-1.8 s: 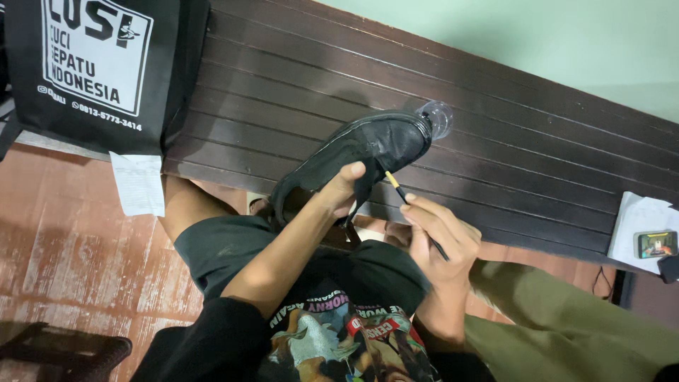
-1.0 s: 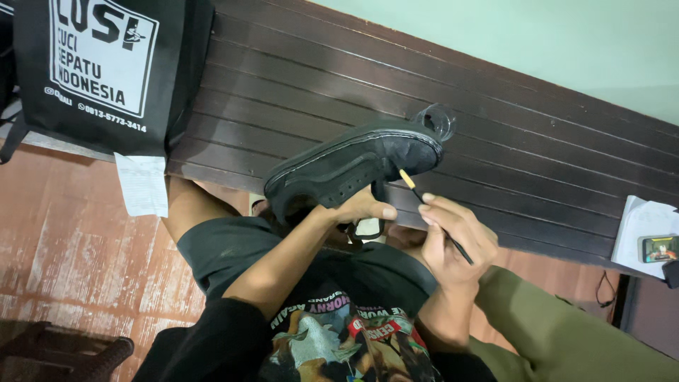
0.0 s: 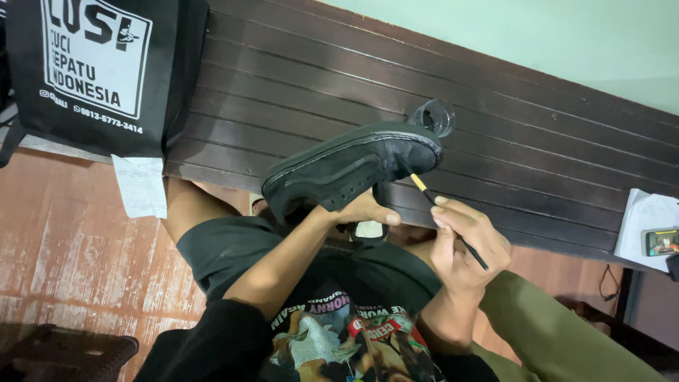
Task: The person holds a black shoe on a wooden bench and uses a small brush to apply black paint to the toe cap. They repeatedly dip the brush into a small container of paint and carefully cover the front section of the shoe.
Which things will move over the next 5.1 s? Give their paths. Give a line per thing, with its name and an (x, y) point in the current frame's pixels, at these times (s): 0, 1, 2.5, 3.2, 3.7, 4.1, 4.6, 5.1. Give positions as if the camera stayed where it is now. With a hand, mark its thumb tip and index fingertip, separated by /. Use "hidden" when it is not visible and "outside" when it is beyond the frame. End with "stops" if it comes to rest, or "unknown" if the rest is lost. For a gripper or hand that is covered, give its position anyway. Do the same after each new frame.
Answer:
black sneaker: (350, 167) (348, 170) (348, 168) (349, 169) (349, 170) (350, 170) (354, 158) (354, 150)
black paintbrush with yellow band: (441, 212) (433, 209) (439, 219) (436, 212) (451, 211) (460, 211) (435, 207) (432, 218)
left hand: (411, 218)/(408, 172) (415, 223)/(414, 176) (401, 208)/(406, 174) (405, 211)/(404, 170) (403, 215)/(403, 179) (393, 201)/(400, 172) (369, 178)/(398, 166) (342, 156)/(380, 152)
right hand: (442, 208)/(428, 214) (433, 206)/(418, 213) (434, 213)/(424, 219) (435, 207)/(421, 215) (449, 206)/(439, 209) (458, 207)/(448, 210) (433, 206)/(423, 210) (430, 217)/(420, 221)

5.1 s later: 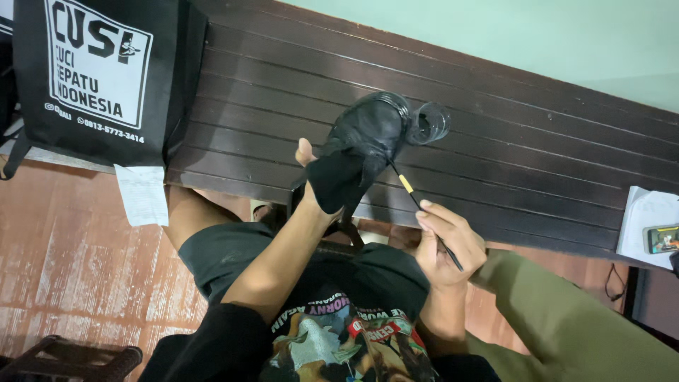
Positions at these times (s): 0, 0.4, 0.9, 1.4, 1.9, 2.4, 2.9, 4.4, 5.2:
left hand: (338, 157)/(376, 153) (327, 150)/(368, 146) (319, 147)/(366, 141) (315, 154)/(368, 144) (301, 152)/(361, 137) (306, 162)/(364, 145) (308, 163)/(364, 144) (307, 162)/(356, 140) (320, 170)/(362, 141)
right hand: (423, 213)/(414, 218) (418, 218)/(408, 226) (427, 219)/(418, 221) (422, 219)/(414, 227) (427, 225)/(421, 229) (414, 225)/(405, 234) (423, 222)/(412, 233) (438, 217)/(431, 220) (428, 215)/(420, 220)

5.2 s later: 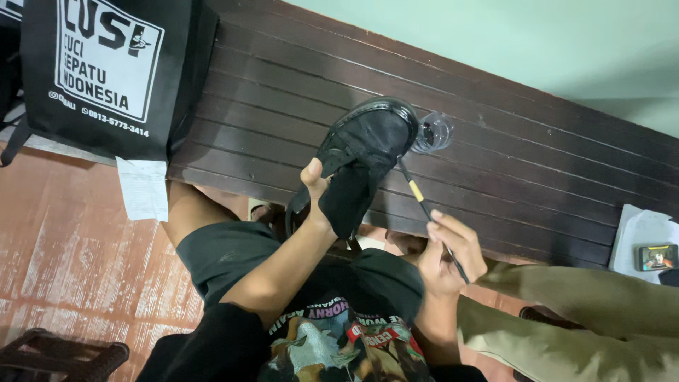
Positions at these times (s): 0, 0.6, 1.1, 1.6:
black paintbrush with yellow band: (433, 220) (441, 214) (440, 205) (455, 224)
left hand: (329, 174)/(371, 148) (331, 171)/(370, 145) (335, 174)/(369, 147) (347, 183)/(377, 154)
right hand: (434, 224)/(426, 229) (441, 225)/(437, 226) (440, 212)/(433, 216) (458, 235)/(453, 233)

